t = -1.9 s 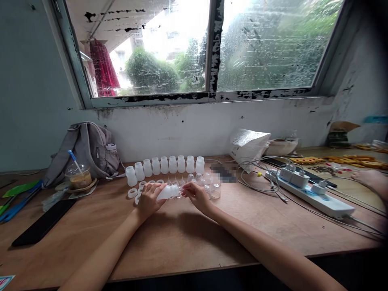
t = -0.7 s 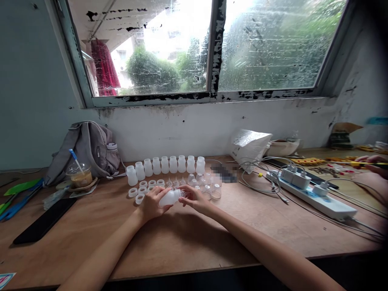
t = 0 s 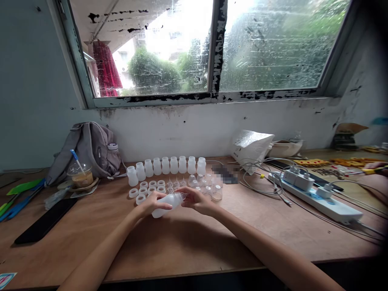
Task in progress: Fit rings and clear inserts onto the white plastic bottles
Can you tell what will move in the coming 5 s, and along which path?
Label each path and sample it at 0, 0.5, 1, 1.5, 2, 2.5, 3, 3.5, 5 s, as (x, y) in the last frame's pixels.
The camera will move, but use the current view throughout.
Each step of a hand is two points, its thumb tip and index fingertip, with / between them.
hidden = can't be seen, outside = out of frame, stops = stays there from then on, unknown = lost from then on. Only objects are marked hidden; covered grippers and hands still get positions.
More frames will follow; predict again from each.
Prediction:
white plastic bottle: (164, 205) (165, 210) (165, 212) (165, 211) (171, 205) (167, 196) (166, 196) (167, 199) (171, 211)
white ring with clear teat: (178, 199) (180, 203) (180, 206) (180, 204) (180, 204) (177, 192) (176, 191) (178, 195) (186, 206)
clear dome cap: hidden hidden hidden hidden hidden (197, 195) (192, 180) (187, 190) (190, 205)
left hand: (172, 206)/(169, 207) (174, 209)/(173, 212) (174, 210)/(174, 213) (175, 208)/(173, 211) (173, 212)/(176, 196) (172, 202)/(170, 190) (171, 198)/(170, 189) (173, 202)/(172, 192) (180, 209)/(178, 204)
right hand: (182, 205)/(176, 193) (184, 201)/(182, 197) (183, 205)/(181, 203) (184, 210)/(179, 199) (182, 215)/(185, 210) (194, 191)/(197, 186) (199, 181)/(197, 176) (195, 184)/(194, 189) (192, 198)/(191, 203)

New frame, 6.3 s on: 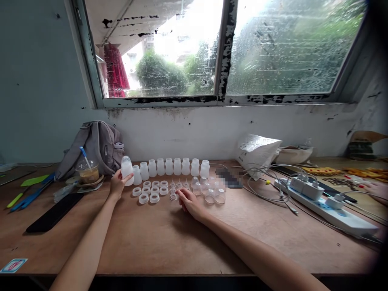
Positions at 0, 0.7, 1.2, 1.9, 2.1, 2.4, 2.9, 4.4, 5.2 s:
white plastic bottle: (128, 174) (129, 180) stops
white ring with clear teat: (126, 162) (128, 171) stops
clear dome cap: (125, 159) (127, 168) stops
white screw ring: (154, 199) (154, 199) (154, 199) (158, 196) (164, 188) (166, 200) (167, 206) (175, 199) (180, 194)
clear teat insert: (174, 196) (174, 196) (174, 196) (172, 198) (169, 206) (167, 208) (167, 207) (175, 197) (180, 192)
left hand: (133, 174)/(129, 170) (135, 182)/(129, 177) (133, 178)/(119, 167) (166, 199)/(165, 199) (164, 193)/(164, 192) (168, 205)/(171, 192) (171, 212)/(170, 204) (174, 204)/(177, 200) (141, 171)/(141, 168)
right hand: (179, 191)/(177, 196) (178, 193)/(176, 197) (179, 193)/(177, 196) (175, 200)/(173, 196) (172, 206)/(169, 202) (177, 200)/(171, 198) (178, 199)/(172, 198) (179, 199)/(177, 195) (181, 195)/(175, 192)

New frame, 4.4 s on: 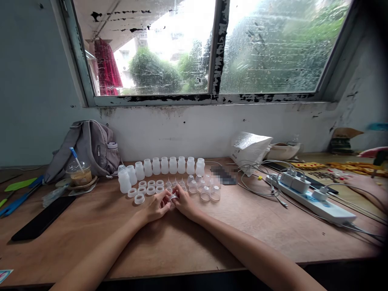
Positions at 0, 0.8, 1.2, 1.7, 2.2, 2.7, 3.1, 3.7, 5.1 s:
white plastic bottle: (132, 175) (133, 174) (149, 172) (165, 193) (168, 192) (165, 191) (164, 192) (165, 196) (168, 198)
white screw ring: (172, 198) (176, 193) (177, 192) (179, 185) (176, 184) (175, 186) (175, 187) (176, 191) (178, 197)
clear teat insert: (172, 196) (176, 191) (176, 189) (180, 183) (180, 181) (179, 184) (179, 186) (181, 190) hidden
left hand: (170, 204)/(173, 199) (136, 171)/(136, 168) (153, 166)/(152, 166) (168, 191)/(165, 183) (173, 197)/(169, 184) (171, 197)/(169, 184) (171, 198)/(169, 185) (171, 201)/(171, 187) (169, 204)/(172, 190)
right hand: (175, 198)/(173, 194) (177, 194)/(171, 191) (177, 193)/(173, 189) (185, 180)/(180, 175) (180, 184)/(180, 175) (181, 185)/(179, 182) (183, 185)/(182, 183) (182, 184)/(188, 192) (175, 189)/(178, 197)

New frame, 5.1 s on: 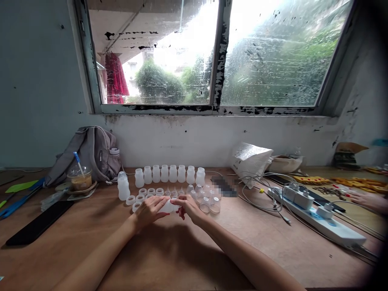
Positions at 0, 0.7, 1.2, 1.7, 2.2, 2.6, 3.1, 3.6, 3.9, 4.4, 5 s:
white plastic bottle: (166, 207) (163, 201) (162, 200) (163, 200) (162, 201) (162, 202) (170, 207) (167, 209) (161, 197) (134, 179) (132, 181)
white screw ring: (176, 206) (172, 197) (170, 196) (172, 195) (172, 196) (171, 196) (172, 194) (167, 194) (160, 183) (133, 168) (131, 171)
clear teat insert: hidden (176, 195) (175, 194) (176, 193) (177, 195) (175, 195) (173, 189) (167, 189) hidden hidden hidden
clear dome cap: hidden (192, 197) (185, 183) (178, 192) (177, 195) (176, 195) (173, 188) (167, 188) (159, 178) (132, 164) (131, 168)
left hand: (168, 213)/(171, 199) (164, 206)/(167, 192) (164, 205)/(165, 191) (164, 206)/(166, 192) (165, 206)/(165, 193) (166, 206)/(166, 194) (176, 211)/(171, 198) (167, 192)/(164, 181) (162, 178)/(161, 176) (137, 163)/(132, 163) (136, 169)/(133, 167)
right hand: (173, 198)/(176, 206) (191, 194)/(192, 192) (191, 182)/(189, 179) (183, 189)/(182, 188) (182, 192)/(180, 190) (180, 193)/(179, 192) (179, 189)/(176, 180) (180, 190)/(179, 187) (181, 191)/(180, 188) (181, 191)/(179, 190) (180, 193)/(179, 193)

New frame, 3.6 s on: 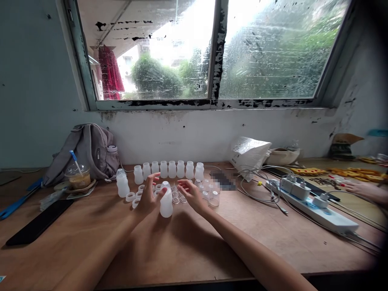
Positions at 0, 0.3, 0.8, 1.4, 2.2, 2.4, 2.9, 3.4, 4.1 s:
white plastic bottle: (166, 205) (160, 193) (132, 176) (130, 178) stops
white screw ring: (166, 190) (158, 180) (131, 165) (129, 168) stops
clear dome cap: (166, 184) (157, 174) (130, 161) (129, 165) stops
white screw ring: hidden hidden (158, 194) (158, 194) (158, 194) (158, 194) (160, 187) (168, 205) (169, 211)
clear teat insert: hidden hidden (176, 199) (176, 199) (176, 199) (176, 199) (174, 199) (169, 212) (169, 210)
left hand: (165, 188)/(162, 177) (160, 174)/(159, 173) (135, 160)/(130, 160) (134, 166)/(131, 164) (133, 164)/(130, 159) (147, 171)/(146, 169) (162, 192)/(161, 190) (169, 210)/(172, 201) (171, 218)/(172, 207)
right hand: (179, 186)/(177, 183) (180, 186)/(178, 184) (180, 187)/(178, 185) (179, 189)/(177, 189) (181, 190)/(179, 188) (183, 190)/(181, 187) (176, 200)/(177, 198) (179, 198)/(175, 197) (179, 200)/(175, 199)

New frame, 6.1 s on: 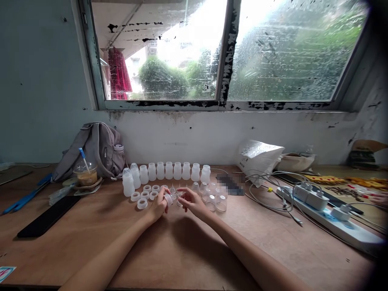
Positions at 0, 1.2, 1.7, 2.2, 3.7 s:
white screw ring: (169, 198) (177, 195) (182, 188) (181, 192) (179, 199)
clear teat insert: (174, 196) (181, 195) (186, 188) (186, 190) (183, 197)
white plastic bottle: (144, 175) (145, 173) (169, 192) (172, 199) (172, 203)
left hand: (167, 200)/(171, 195) (149, 174)/(147, 170) (172, 195)/(175, 193) (178, 204)/(173, 194) (178, 209)/(174, 196)
right hand: (179, 199)/(177, 191) (184, 194)/(184, 197) (191, 187)/(189, 190) (190, 189)/(188, 190) (184, 195)/(186, 198)

